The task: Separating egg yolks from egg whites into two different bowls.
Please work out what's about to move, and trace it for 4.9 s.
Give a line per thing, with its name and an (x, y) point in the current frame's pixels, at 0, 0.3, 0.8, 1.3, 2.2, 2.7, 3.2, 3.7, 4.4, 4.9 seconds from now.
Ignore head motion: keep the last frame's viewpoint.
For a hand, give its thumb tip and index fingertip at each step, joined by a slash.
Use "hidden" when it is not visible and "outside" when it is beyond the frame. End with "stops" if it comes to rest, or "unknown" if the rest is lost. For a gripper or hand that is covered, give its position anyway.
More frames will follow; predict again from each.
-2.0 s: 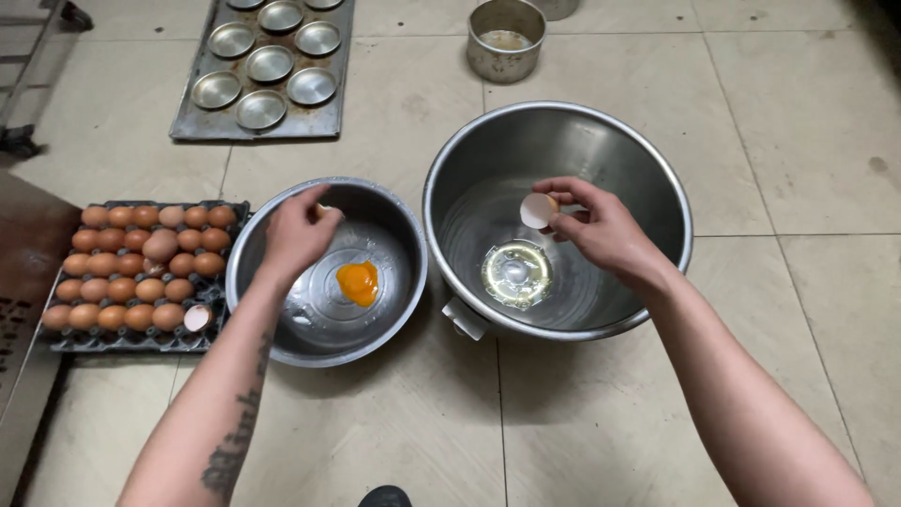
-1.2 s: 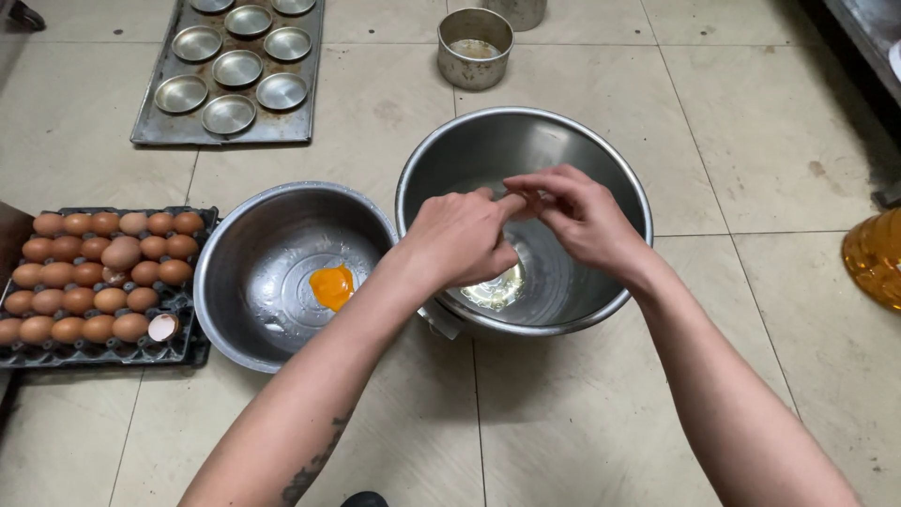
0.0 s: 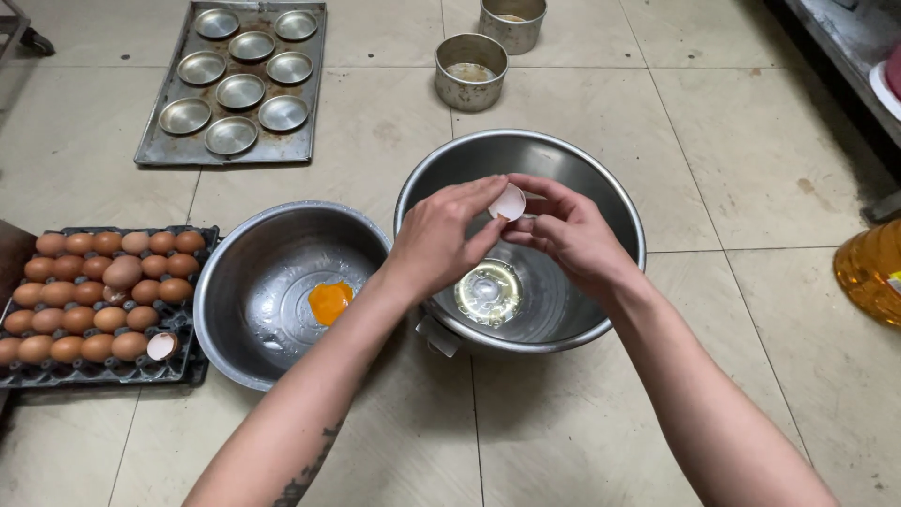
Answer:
empty eggshell half: (507, 203) (366, 197) (161, 336) hidden hidden (155, 350) stops
brown egg / larger shell half: (175, 292) (175, 292) (175, 292) (169, 287) (159, 278) (321, 238) (472, 296) stops
left hand: (502, 218)/(504, 175) (371, 216)/(369, 180) (165, 345)/(145, 325) (191, 282)/(181, 273) (184, 283)/(149, 268) (314, 237)/(328, 211) (470, 331)/(491, 291) (472, 346)/(499, 306) (471, 341)/(494, 303) (472, 338)/(491, 302)
right hand: (528, 220)/(509, 179) (501, 224)/(491, 179) (496, 220)/(490, 190) (495, 223)/(492, 198) (493, 224)/(491, 202) (466, 246)/(454, 230) (484, 333)/(473, 316) (482, 347)/(471, 327) stops

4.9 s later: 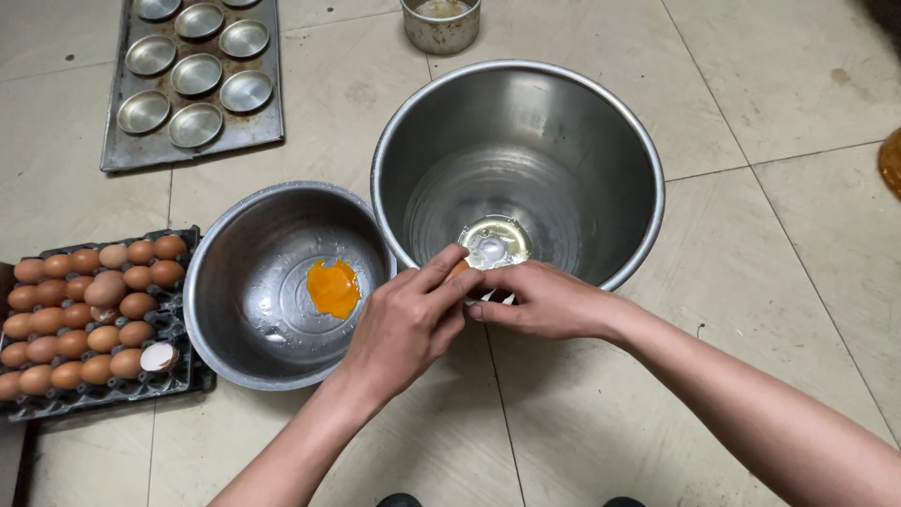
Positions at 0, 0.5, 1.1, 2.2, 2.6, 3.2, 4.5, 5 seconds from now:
brown egg / larger shell half: (458, 270) (456, 274) (440, 247) (494, 207) (491, 207) (488, 209) (464, 191) (474, 194)
smaller eggshell half: hidden hidden hidden hidden hidden hidden (534, 190) (508, 202)
left hand: (463, 312)/(477, 271) (459, 317)/(475, 275) (452, 257)/(457, 214) (490, 219)/(490, 183) (493, 221)/(479, 189) (490, 221)/(481, 189) (440, 179)/(460, 179) (454, 184)/(470, 183)
right hand: (475, 315)/(465, 297) (475, 315)/(469, 299) (486, 255)/(472, 219) (500, 225)/(492, 187) (494, 220)/(491, 188) (494, 218)/(496, 189) (544, 192)/(529, 164) (518, 215)/(501, 182)

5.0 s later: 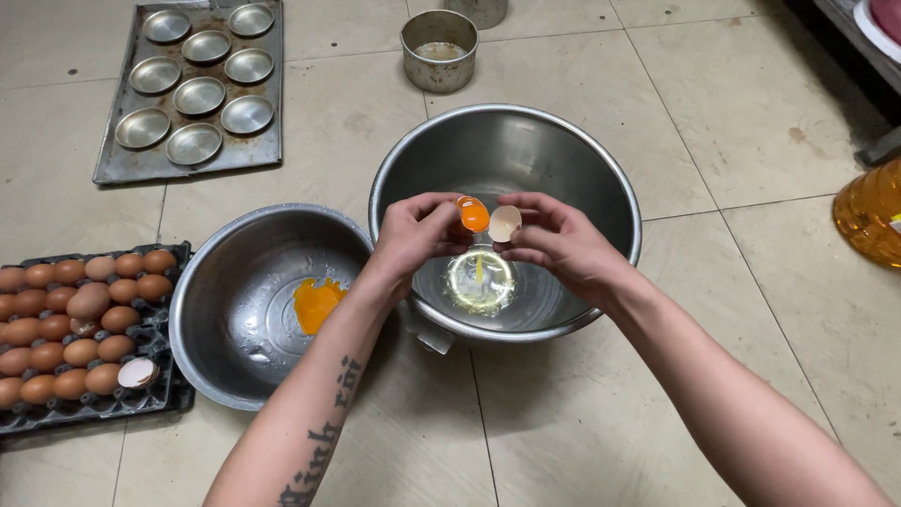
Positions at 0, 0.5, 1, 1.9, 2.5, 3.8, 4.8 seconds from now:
brown egg / larger shell half: (473, 214) (471, 210) (449, 191) (467, 208) (452, 198) (464, 199) (464, 212)
smaller eggshell half: (505, 223) (502, 224) (505, 217) (518, 218) (500, 219) (491, 201) (498, 228)
left hand: (456, 204)/(470, 203) (473, 212)/(469, 191) (452, 203)/(452, 160) (465, 204)/(467, 186) (458, 203)/(449, 174) (470, 205)/(469, 182) (467, 214)/(467, 191)
right hand: (514, 235)/(499, 204) (509, 230)/(494, 203) (522, 223)/(506, 193) (520, 225)/(510, 196) (513, 226)/(499, 198) (489, 220)/(495, 184) (493, 248)/(489, 209)

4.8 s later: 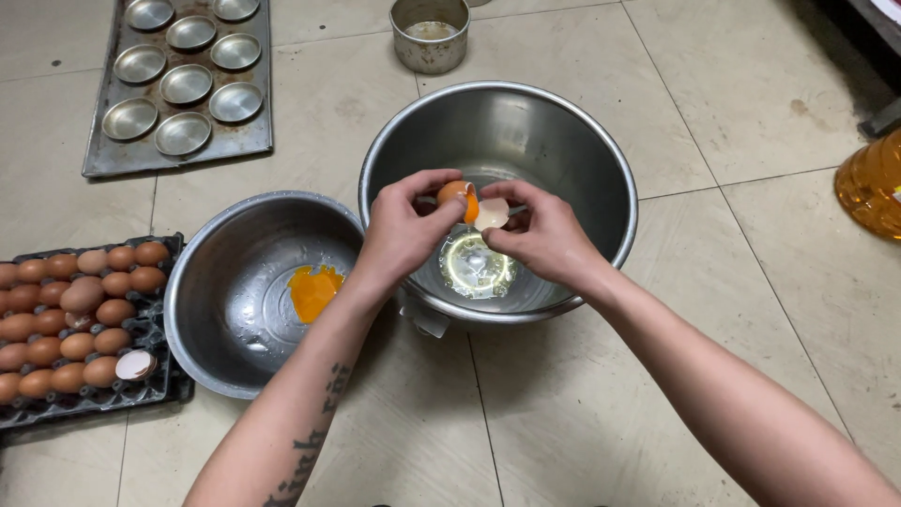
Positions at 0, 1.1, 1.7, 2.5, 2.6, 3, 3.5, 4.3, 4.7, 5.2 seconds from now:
brown egg / larger shell half: (456, 199) (461, 197) (439, 190) (440, 186) (439, 187) (440, 184) (447, 182) (397, 186) (276, 258) (283, 204)
smaller eggshell half: (491, 214) (492, 207) (498, 227) (491, 245) (497, 241) (489, 250) (467, 245) (512, 212) (491, 226) (476, 229)
left hand: (459, 200)/(459, 177) (465, 212)/(462, 181) (437, 190)/(439, 168) (441, 192)/(435, 167) (437, 189)/(433, 168) (434, 186)/(431, 168) (442, 190)/(432, 172) (375, 188)/(386, 169) (276, 271)/(278, 230) (283, 211)/(276, 190)
right hand: (486, 234)/(482, 195) (489, 222)/(492, 180) (492, 242)/(473, 171) (487, 262)/(461, 194) (489, 257)/(474, 198) (482, 262)/(461, 190) (487, 233)/(466, 185) (509, 222)/(508, 188) (492, 238)/(488, 212) (480, 248)/(472, 209)

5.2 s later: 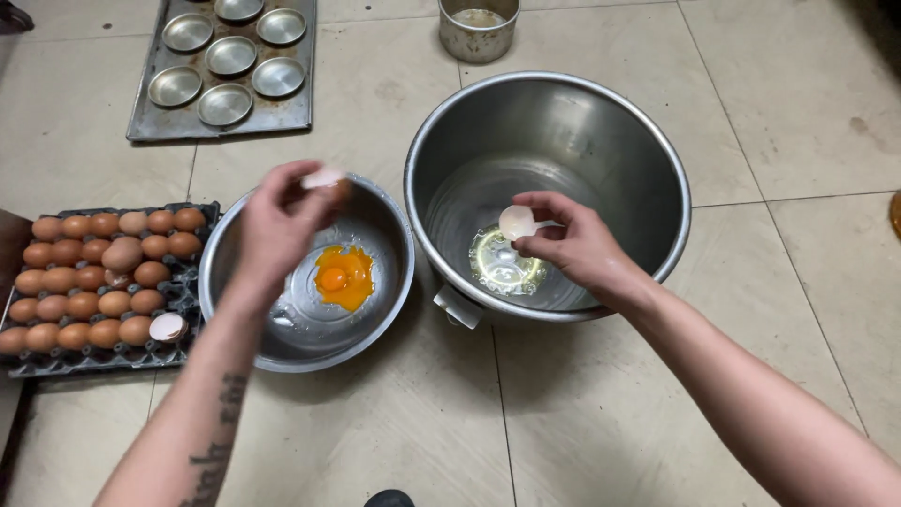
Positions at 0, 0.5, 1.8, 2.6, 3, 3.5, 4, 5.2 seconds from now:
brown egg / larger shell half: (327, 182) (504, 219) (525, 205) hidden hidden hidden hidden hidden
smaller eggshell half: (517, 223) (548, 197) (535, 196) (144, 311) (149, 311) hidden hidden (157, 325)
brown egg: (184, 245) (184, 245) (184, 245) (184, 245) (184, 245) (186, 229) (187, 210) (480, 269)
left hand: (326, 188)/(320, 167) (505, 241)/(520, 173) (524, 219)/(538, 161) (168, 321)/(142, 302) (172, 313)/(145, 290) (195, 233)/(189, 232) (213, 218)/(175, 190) (477, 313)/(499, 271)
right hand: (520, 242)/(514, 202) (550, 224)/(537, 172) (541, 220)/(527, 169) (478, 219)/(478, 192) (424, 231)/(417, 199) (453, 212)/(449, 188) (495, 191)/(493, 169) (491, 311)/(483, 292)

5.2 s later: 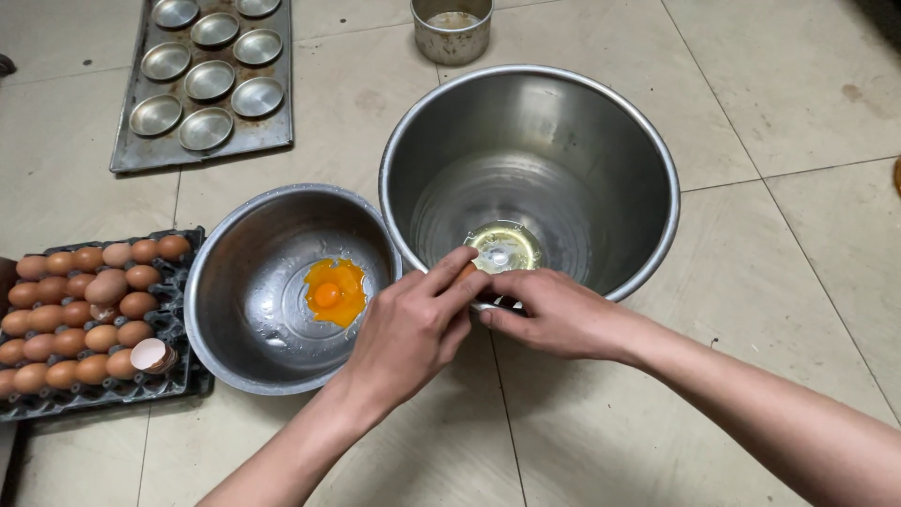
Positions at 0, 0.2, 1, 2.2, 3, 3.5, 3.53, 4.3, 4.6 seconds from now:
brown egg: (466, 275) (467, 270) (467, 269) (456, 263) (501, 220) stops
left hand: (467, 320)/(484, 275) (469, 314)/(485, 271) (470, 312)/(486, 269) (460, 305)/(476, 263) (498, 230)/(488, 191) (503, 238)/(497, 203) (502, 239)/(495, 203) (502, 234)/(490, 201) (502, 231)/(493, 200)
right hand: (481, 317)/(473, 298) (482, 314)/(473, 298) (481, 314)/(471, 294) (502, 250)/(496, 224) (515, 237)/(506, 194) (509, 244)/(502, 205) (508, 243)/(502, 205) (509, 234)/(508, 204) (513, 230)/(512, 203)

